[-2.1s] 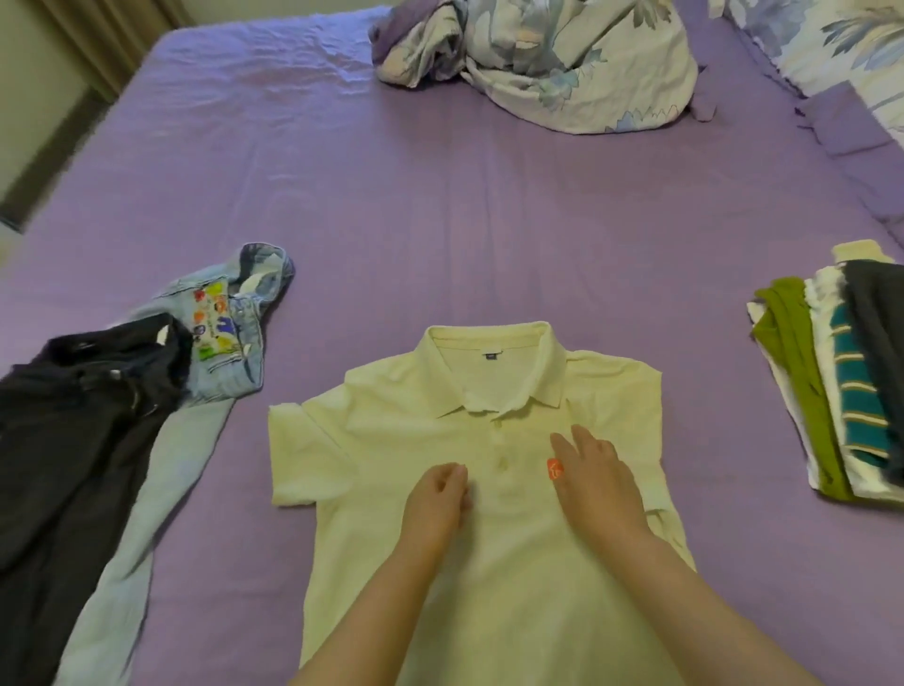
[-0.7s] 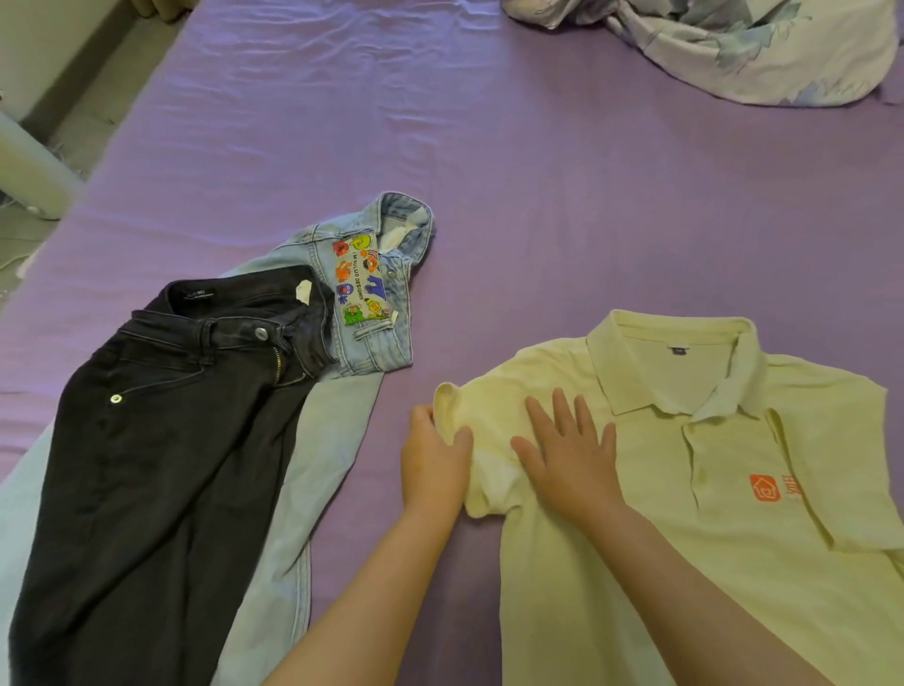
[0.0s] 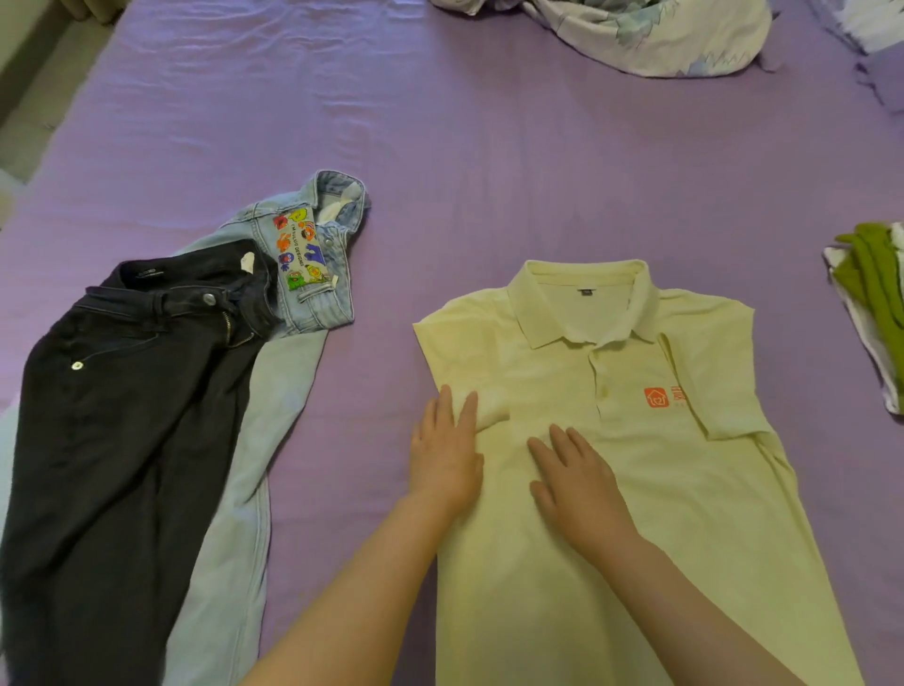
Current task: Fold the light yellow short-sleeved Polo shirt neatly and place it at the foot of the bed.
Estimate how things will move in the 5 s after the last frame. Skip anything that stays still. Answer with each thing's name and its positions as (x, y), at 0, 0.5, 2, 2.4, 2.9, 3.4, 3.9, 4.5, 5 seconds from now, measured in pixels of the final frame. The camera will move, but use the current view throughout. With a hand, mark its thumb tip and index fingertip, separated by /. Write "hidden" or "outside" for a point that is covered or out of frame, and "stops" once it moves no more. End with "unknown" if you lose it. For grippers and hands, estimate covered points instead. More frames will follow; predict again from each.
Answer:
light yellow polo shirt: (614, 488) (639, 556) (732, 631) (674, 511) (614, 418) (600, 374) (607, 373) (572, 379) (561, 361)
left hand: (474, 444)/(467, 386) (472, 667)/(434, 626) outside (551, 436)/(525, 476) (452, 337)/(453, 364) (462, 285)/(444, 267) (629, 317)/(607, 285) (697, 364)/(694, 331) (539, 251)/(546, 259)
right hand: (533, 472)/(529, 428) (605, 681)/(588, 614) outside (631, 540)/(690, 557) (692, 426)/(726, 425) (642, 270)/(641, 269) (689, 289)/(701, 284) (719, 376)/(728, 356) (542, 350)/(545, 267)

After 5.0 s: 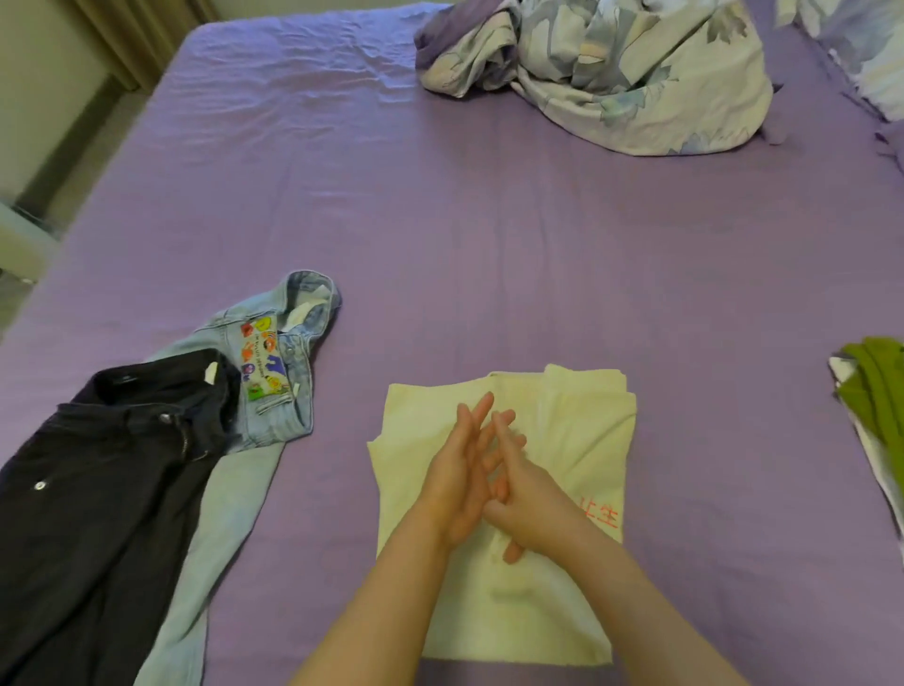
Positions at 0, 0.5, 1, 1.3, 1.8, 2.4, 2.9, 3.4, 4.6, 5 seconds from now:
light yellow polo shirt: (501, 516) (490, 507) (443, 533) (413, 549) (441, 548) (415, 664) (433, 559) (444, 536) outside outside
left hand: (474, 401)/(494, 394) (530, 515)/(505, 505) (494, 551)/(498, 535) (393, 613)/(392, 612) (417, 592)/(416, 593) (370, 637)/(395, 648) (450, 552)/(453, 508) (453, 534)/(422, 479) (834, 609)/(811, 586) outside
right hand: (484, 499)/(491, 405) (529, 420)/(568, 414) (515, 409)/(518, 412) (388, 477)/(391, 452) (532, 588)/(547, 591) (581, 639)/(580, 619) (473, 528)/(470, 478) (464, 491)/(467, 440) outside outside

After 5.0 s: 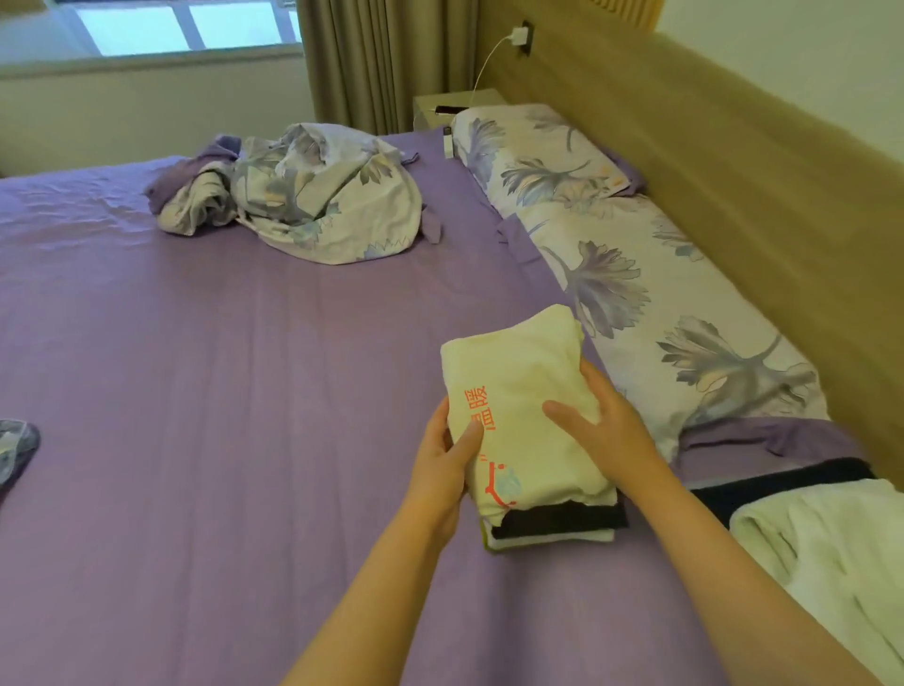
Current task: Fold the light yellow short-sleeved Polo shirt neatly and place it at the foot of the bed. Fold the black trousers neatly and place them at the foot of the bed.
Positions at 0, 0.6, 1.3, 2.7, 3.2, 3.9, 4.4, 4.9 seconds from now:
light yellow polo shirt: (525, 413) (540, 450) (556, 441) stops
left hand: (477, 421)/(467, 395) (521, 485)/(492, 439) outside outside outside outside outside unknown
right hand: (544, 397)/(567, 351) (556, 470)/(566, 426) outside outside outside outside outside unknown

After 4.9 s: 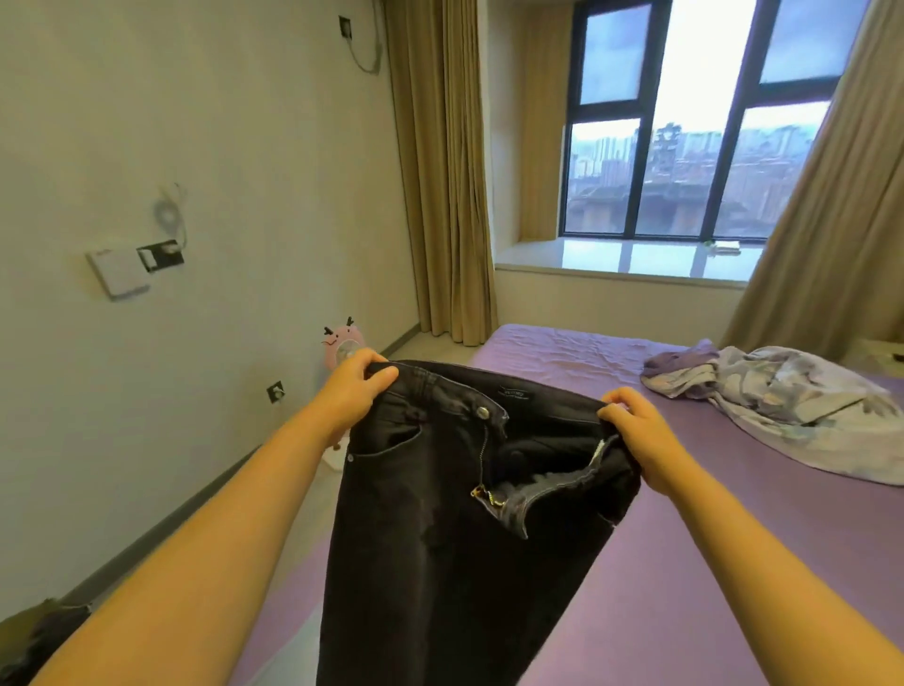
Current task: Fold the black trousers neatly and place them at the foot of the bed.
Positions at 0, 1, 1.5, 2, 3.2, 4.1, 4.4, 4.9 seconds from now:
black trousers: (452, 537) hidden hidden outside outside outside outside outside
left hand: (396, 366)/(396, 370) outside outside (751, 627)/(732, 590) outside/(778, 670) (791, 677)/(795, 667) outside outside

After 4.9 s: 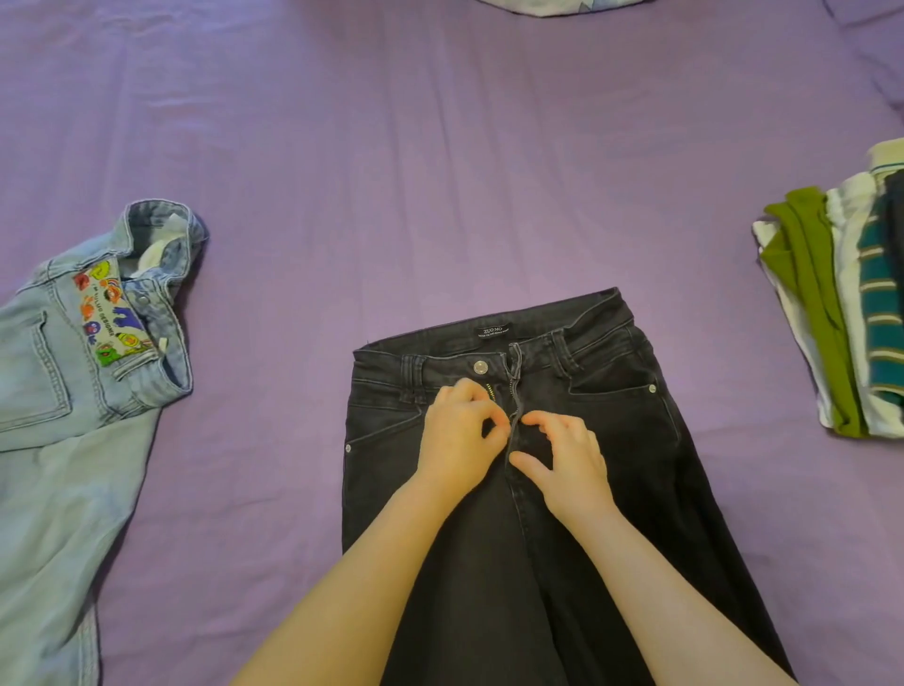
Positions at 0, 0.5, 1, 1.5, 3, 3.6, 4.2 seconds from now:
black trousers: (525, 516) (515, 496) (514, 487) (540, 549) hidden hidden hidden
left hand: (508, 419)/(509, 419) (485, 362)/(479, 361) (480, 364)/(468, 357) (512, 360)/(505, 386) unknown
right hand: (512, 449)/(521, 410) (504, 444)/(505, 380) (500, 366)/(492, 334) (519, 375)/(509, 367) unknown

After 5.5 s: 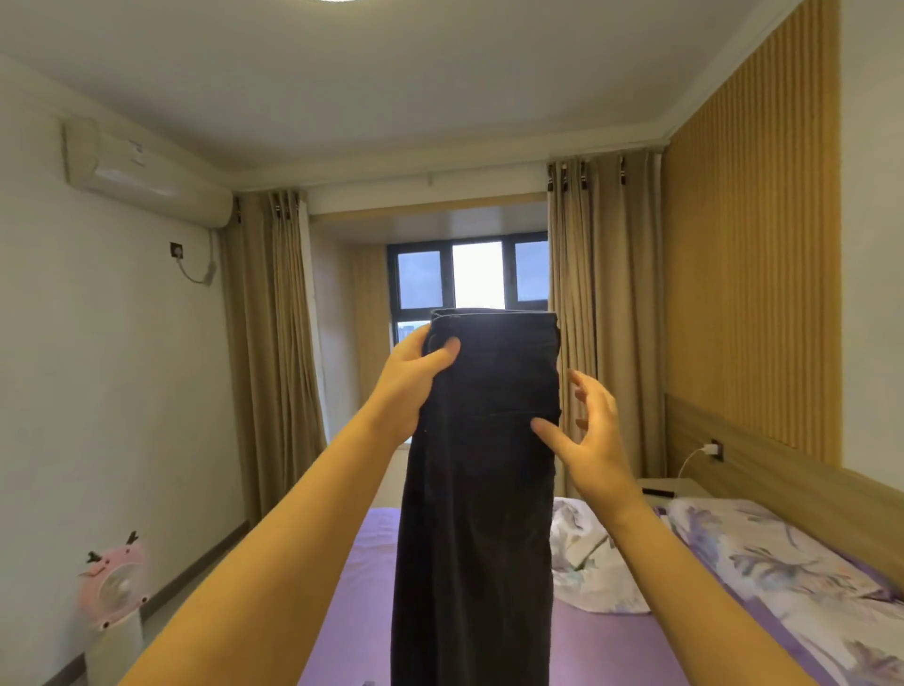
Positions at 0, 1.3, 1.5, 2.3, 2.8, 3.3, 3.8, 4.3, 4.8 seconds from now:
black trousers: (480, 509) (474, 640) (476, 646) (505, 645) outside outside outside outside outside
left hand: (456, 342)/(465, 330) (523, 483)/(456, 495) (535, 476)/(464, 474) (528, 452)/(458, 439) (577, 580)/(500, 567) outside outside outside outside
right hand: (533, 416)/(563, 365) (510, 621)/(509, 598) (531, 657)/(536, 613) (568, 585)/(563, 541) (652, 659)/(647, 657) outside outside outside outside

